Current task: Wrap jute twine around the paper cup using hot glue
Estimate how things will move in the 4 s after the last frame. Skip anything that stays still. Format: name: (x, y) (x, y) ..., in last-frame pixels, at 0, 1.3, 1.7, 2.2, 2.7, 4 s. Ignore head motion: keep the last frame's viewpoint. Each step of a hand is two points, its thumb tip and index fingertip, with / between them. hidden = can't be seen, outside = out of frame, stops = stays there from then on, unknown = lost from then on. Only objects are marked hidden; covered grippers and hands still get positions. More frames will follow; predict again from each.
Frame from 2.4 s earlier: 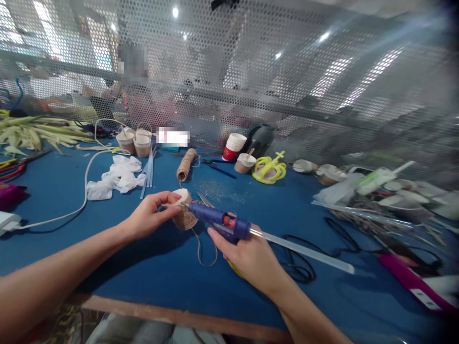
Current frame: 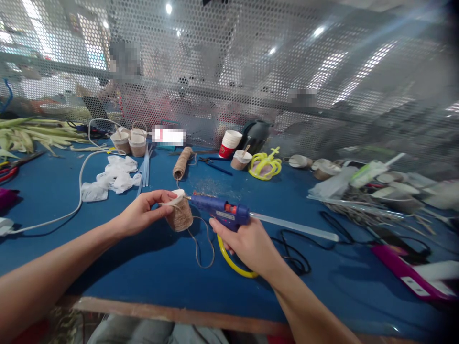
twine-wrapped paper cup: (179, 211) (179, 212) (179, 211) (179, 211) (178, 210) (178, 221)
blue hot glue gun: (223, 211) (223, 212) (217, 219) (223, 209) (241, 191) (231, 196)
loose jute twine strand: (201, 256) (201, 257) (200, 256) (200, 257) (200, 257) (197, 243)
left hand: (173, 207)/(173, 209) (174, 207)/(173, 210) (174, 207)/(173, 209) (174, 208)/(171, 210) (171, 206)/(165, 209) (173, 217)/(166, 221)
right hand: (213, 220)/(225, 241) (213, 221)/(226, 242) (206, 229)/(209, 241) (213, 220)/(224, 237) (226, 197)/(227, 202) (196, 209)/(199, 214)

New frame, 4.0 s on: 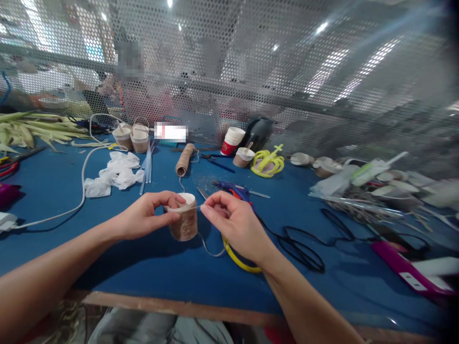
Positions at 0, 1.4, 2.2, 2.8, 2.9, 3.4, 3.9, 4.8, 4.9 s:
twine-wrapped paper cup: (184, 218) (188, 237) (185, 233) (181, 230) (180, 226) (184, 221) (180, 217) (183, 199) (183, 199)
blue hot glue gun: (235, 191) (235, 191) (235, 191) (235, 191) (235, 191) (236, 192) (241, 176) (236, 218) (234, 218)
loose jute twine strand: (204, 239) (212, 252) (208, 258) (207, 255) (207, 252) (209, 251) (205, 250) (192, 239) (187, 239)
left hand: (179, 214)/(172, 218) (176, 239)/(183, 219) (190, 228)/(183, 228) (184, 219)/(180, 220) (182, 216)/(178, 218) (184, 221)/(180, 225) (178, 210)/(174, 215) (175, 199)/(171, 204) (176, 199)/(171, 204)
right hand: (202, 206)/(205, 211) (205, 224)/(205, 227) (198, 225)/(196, 226) (193, 231)/(188, 214) (203, 222)/(199, 200) (236, 197)/(238, 193) (235, 191)/(235, 189) (219, 224)/(220, 232) (218, 226)/(215, 228)

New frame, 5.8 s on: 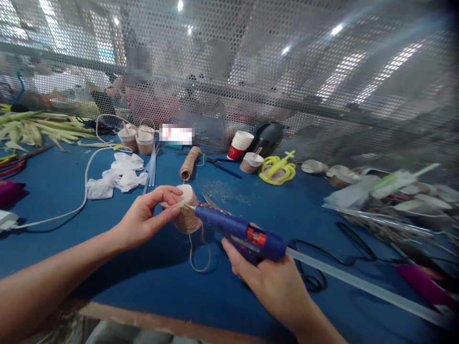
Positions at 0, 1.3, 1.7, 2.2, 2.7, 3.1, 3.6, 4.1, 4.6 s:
blue hot glue gun: (242, 236) (255, 232) (250, 234) (242, 238) (254, 228) (254, 225) (242, 234) (252, 225) (262, 201)
right hand: (230, 242)/(218, 241) (235, 239)/(230, 246) (230, 244)/(224, 241) (226, 250)/(223, 262) (235, 235)/(231, 246) (236, 232)/(241, 255) (225, 241)/(222, 246) (233, 234)/(234, 248) (244, 206)/(240, 211)

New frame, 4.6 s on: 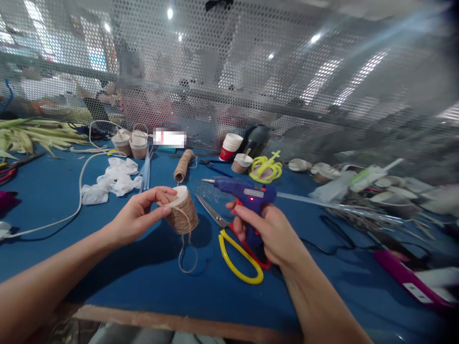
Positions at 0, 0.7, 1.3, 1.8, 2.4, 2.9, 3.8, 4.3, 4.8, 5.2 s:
twine-wrapped paper cup: (182, 210) (177, 210) (183, 227) (184, 242) (180, 256) (182, 247) (178, 247) (173, 204) (185, 218) (180, 210)
blue hot glue gun: (247, 197) (234, 199) (234, 199) (234, 199) (234, 199) (234, 199) (234, 199) (234, 199) (236, 195) (245, 204)
loose jute twine strand: (186, 260) (184, 257) (208, 245) (210, 252) (211, 258) (210, 256) (207, 259) (170, 242) (193, 252) (194, 249)
left hand: (171, 206)/(165, 211) (170, 207)/(166, 211) (176, 220)/(171, 226) (177, 227)/(172, 232) (174, 233)/(169, 235) (184, 243)/(180, 238) (182, 234)/(179, 236) (168, 205)/(165, 208) (173, 212)/(168, 217) (176, 208)/(168, 212)
right hand: (233, 203)/(230, 209) (196, 216)/(203, 209) (202, 214)/(206, 218) (202, 218)/(207, 223) (200, 230)/(200, 232) (192, 233)/(192, 239) (188, 235)/(186, 235) (217, 237)/(213, 236) (234, 197)/(236, 194) (225, 211)/(223, 216)

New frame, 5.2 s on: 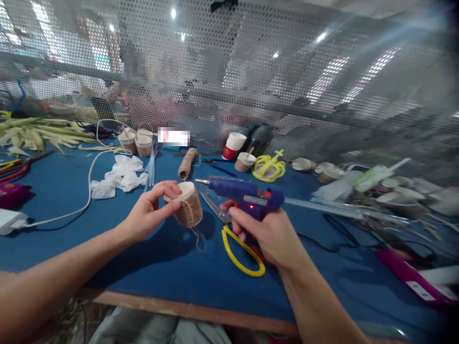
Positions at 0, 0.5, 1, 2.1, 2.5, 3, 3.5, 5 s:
blue hot glue gun: (249, 198) (231, 214) (227, 218) (229, 217) (232, 216) (228, 217) (233, 215) (237, 214)
loose jute twine strand: (200, 241) (203, 239) (202, 239) (200, 240) (203, 239) (202, 239) (207, 233) (206, 235)
right hand: (229, 206)/(227, 211) (220, 227)/(211, 222) (217, 225)/(209, 227) (224, 227)/(214, 227) (223, 224)/(214, 226) (222, 223)/(214, 227) (225, 223)/(216, 225) (227, 225)/(217, 223)

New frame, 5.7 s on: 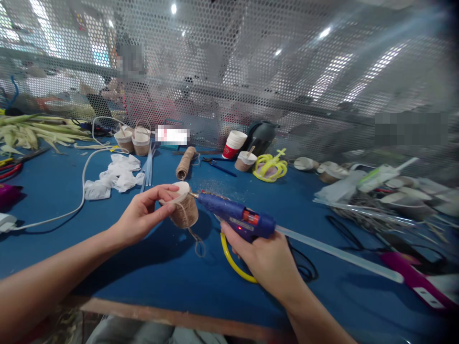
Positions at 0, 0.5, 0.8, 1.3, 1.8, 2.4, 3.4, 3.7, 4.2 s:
twine-wrapped paper cup: (183, 206) (184, 207) (184, 207) (184, 208) (186, 211) (183, 206) (175, 202) (181, 215) (185, 236)
blue hot glue gun: (240, 216) (241, 217) (241, 217) (241, 215) (246, 212) (243, 203) (238, 197) stops
loose jute twine strand: (199, 246) (199, 247) (199, 246) (198, 246) (196, 247) (196, 245) (198, 248) (197, 216) (204, 224)
left hand: (176, 204)/(170, 209) (175, 204)/(170, 211) (174, 204)/(171, 210) (175, 204)/(170, 211) (173, 205)/(168, 211) (172, 199)/(167, 204) (174, 202)/(169, 207) (177, 212)/(172, 217) (178, 224)/(173, 228)
right hand: (232, 229)/(216, 225) (233, 230)/(216, 225) (229, 230)/(217, 226) (226, 229)/(221, 236) (228, 221)/(231, 236) (228, 214)/(228, 223) (182, 221)/(191, 213) (199, 209)/(199, 216) (204, 217)/(208, 225)

